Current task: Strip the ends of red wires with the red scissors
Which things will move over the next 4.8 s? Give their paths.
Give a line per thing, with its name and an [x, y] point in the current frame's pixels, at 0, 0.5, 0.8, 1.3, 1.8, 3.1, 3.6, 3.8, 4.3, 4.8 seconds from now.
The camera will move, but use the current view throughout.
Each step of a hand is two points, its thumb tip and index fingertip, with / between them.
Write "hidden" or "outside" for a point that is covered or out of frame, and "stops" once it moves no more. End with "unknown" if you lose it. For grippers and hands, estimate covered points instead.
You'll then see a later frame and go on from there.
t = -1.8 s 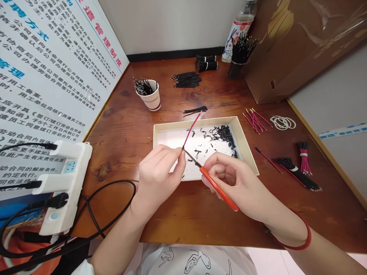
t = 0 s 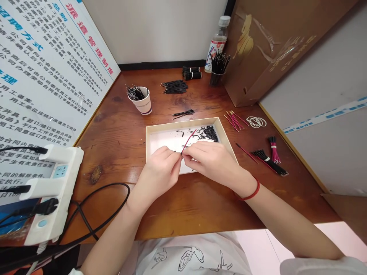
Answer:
red wire with black sleeve: [187, 142] [191, 141] [187, 136] [185, 141] [187, 146] [187, 133] [188, 143] [192, 145] [192, 139] [186, 154]
left hand: [179, 157]/[180, 168] [186, 158]/[183, 174] [184, 154]/[184, 168] [187, 158]/[182, 173] [180, 155]/[173, 176] [184, 150]/[183, 168] [183, 156]/[175, 172] [185, 155]/[177, 171] [185, 156]/[180, 170] [187, 155]/[188, 157]
right hand: [185, 153]/[187, 160] [189, 151]/[190, 162] [183, 152]/[182, 151] [187, 156]/[192, 164] [213, 132]/[213, 139] [187, 149]/[187, 159] [193, 148]/[192, 159] [203, 138]/[202, 147] [213, 129]/[210, 132] [229, 121]/[223, 122]

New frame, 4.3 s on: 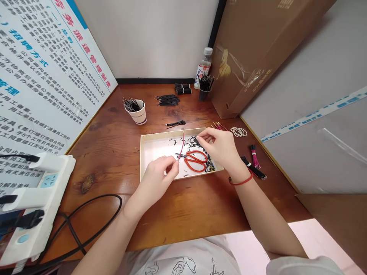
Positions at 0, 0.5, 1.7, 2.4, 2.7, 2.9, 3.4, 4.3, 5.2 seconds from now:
red-handled scissors: [192, 159] [192, 159] [190, 158] [193, 166] [192, 165] [191, 165] [190, 163] [201, 145] [184, 145]
red wire with black sleeve: [182, 147] [177, 160] [171, 157] [170, 160] [170, 159] [170, 159] [169, 159] [168, 153] [173, 156]
left hand: [176, 162]/[171, 175] [178, 161]/[179, 162] [168, 158]/[174, 161] [166, 162]/[171, 164] [167, 162]/[171, 163] [166, 162]/[171, 163] [166, 161]/[171, 163] [177, 146]/[176, 150] [177, 149]/[180, 152]
right hand: [200, 138]/[199, 141] [214, 131]/[209, 132] [192, 158]/[192, 158] [192, 166]/[191, 165] [190, 163]/[192, 165] [190, 163]/[193, 164] [191, 161]/[195, 162] [192, 146]/[196, 150] [178, 146]/[176, 148]

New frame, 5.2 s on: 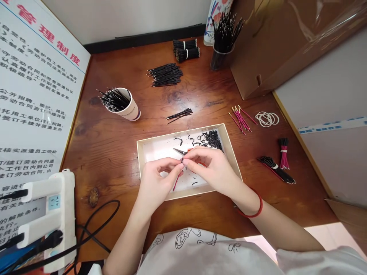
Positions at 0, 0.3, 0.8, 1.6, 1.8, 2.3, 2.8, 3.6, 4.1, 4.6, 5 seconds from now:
red wire with black sleeve: [178, 176] [182, 164] [183, 179] [180, 181] [181, 184] [187, 169] [194, 178] [195, 164] [188, 173] [187, 166] [187, 169]
left hand: [183, 164]/[187, 168] [180, 164]/[185, 169] [186, 167]/[190, 171] [188, 168]/[192, 173] [191, 171]/[193, 176] [192, 166]/[191, 172] [183, 163]/[188, 164] [181, 164]/[185, 166] [192, 176]/[189, 175] [188, 163]/[188, 170] [191, 164]/[187, 170]
right hand: [184, 160]/[181, 164] [184, 161]/[182, 165] [187, 165]/[185, 168] [190, 169]/[187, 172] [189, 170]/[187, 174] [186, 167]/[187, 168] [187, 163]/[187, 167] [194, 163]/[191, 166] [188, 171]/[190, 175] [188, 165]/[190, 168] [188, 165]/[189, 169]

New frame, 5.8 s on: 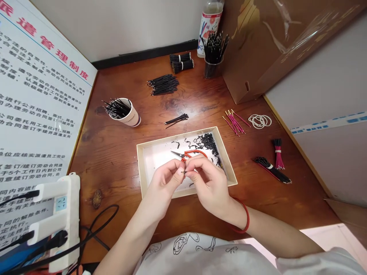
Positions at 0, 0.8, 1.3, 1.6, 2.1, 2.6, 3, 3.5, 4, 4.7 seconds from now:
red-handled scissors: [189, 158] [188, 160] [188, 163] [186, 175] [185, 174] [185, 174] [186, 175] stops
red wire with black sleeve: [184, 172] [168, 158] [166, 154] stops
left hand: [193, 165]/[183, 178] [170, 154]/[171, 156] [167, 154]/[165, 150] [166, 153]/[164, 147] [165, 153]/[163, 148] [165, 154]/[165, 149] [164, 153]/[165, 150] [162, 155]/[166, 150] [155, 155]/[166, 151] [161, 154]/[165, 151]
right hand: [187, 168]/[187, 175] [185, 157]/[189, 159] [181, 168]/[189, 161] [170, 182]/[181, 174] [169, 185]/[182, 175] [169, 185]/[182, 175] [169, 186]/[182, 175] [169, 185]/[182, 176] [169, 187]/[182, 180] [174, 181]/[187, 177]

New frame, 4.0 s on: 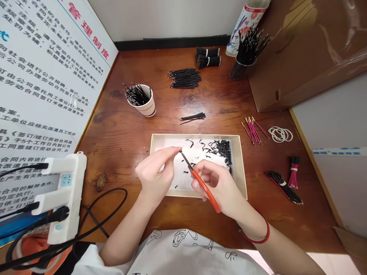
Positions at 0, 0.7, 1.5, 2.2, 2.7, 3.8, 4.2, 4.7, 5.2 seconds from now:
red-handled scissors: [200, 181] [202, 179] [200, 160] stops
red wire with black sleeve: [179, 152] [180, 153] [194, 161] [196, 162] [204, 161] [203, 146] [202, 148] [203, 167] [199, 155]
left hand: [171, 150]/[184, 149] [176, 150]/[181, 149] [189, 159]/[195, 163] [195, 163]/[191, 169] [200, 170]/[187, 186] [197, 160]/[192, 179] [197, 164]/[192, 183] [207, 169]/[188, 190] [192, 164]/[181, 191]
right hand: [182, 187]/[194, 181] [187, 180]/[199, 179] [194, 163]/[196, 166] [201, 168]/[204, 175] [202, 173]/[207, 182] [198, 165]/[195, 161] [199, 166]/[199, 175] [204, 174]/[210, 186] [242, 144]/[245, 153]

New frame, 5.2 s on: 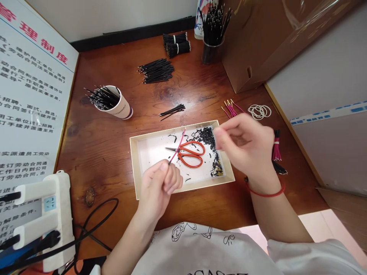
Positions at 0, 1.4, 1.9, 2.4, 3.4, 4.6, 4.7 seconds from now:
red-handled scissors: [185, 152] [186, 174] [186, 174] [186, 173] [186, 175] [200, 166] [196, 159]
red wire with black sleeve: [177, 149] [156, 135] stops
left hand: [169, 160]/[164, 189] [160, 155]/[168, 164] [160, 155]/[166, 166] [158, 153]/[164, 165] stops
right hand: [217, 129]/[221, 137] [173, 181]/[183, 180] [173, 180]/[184, 180] [174, 179]/[184, 179] [173, 182]/[182, 179] [184, 172]/[197, 168] [188, 161]/[192, 160]

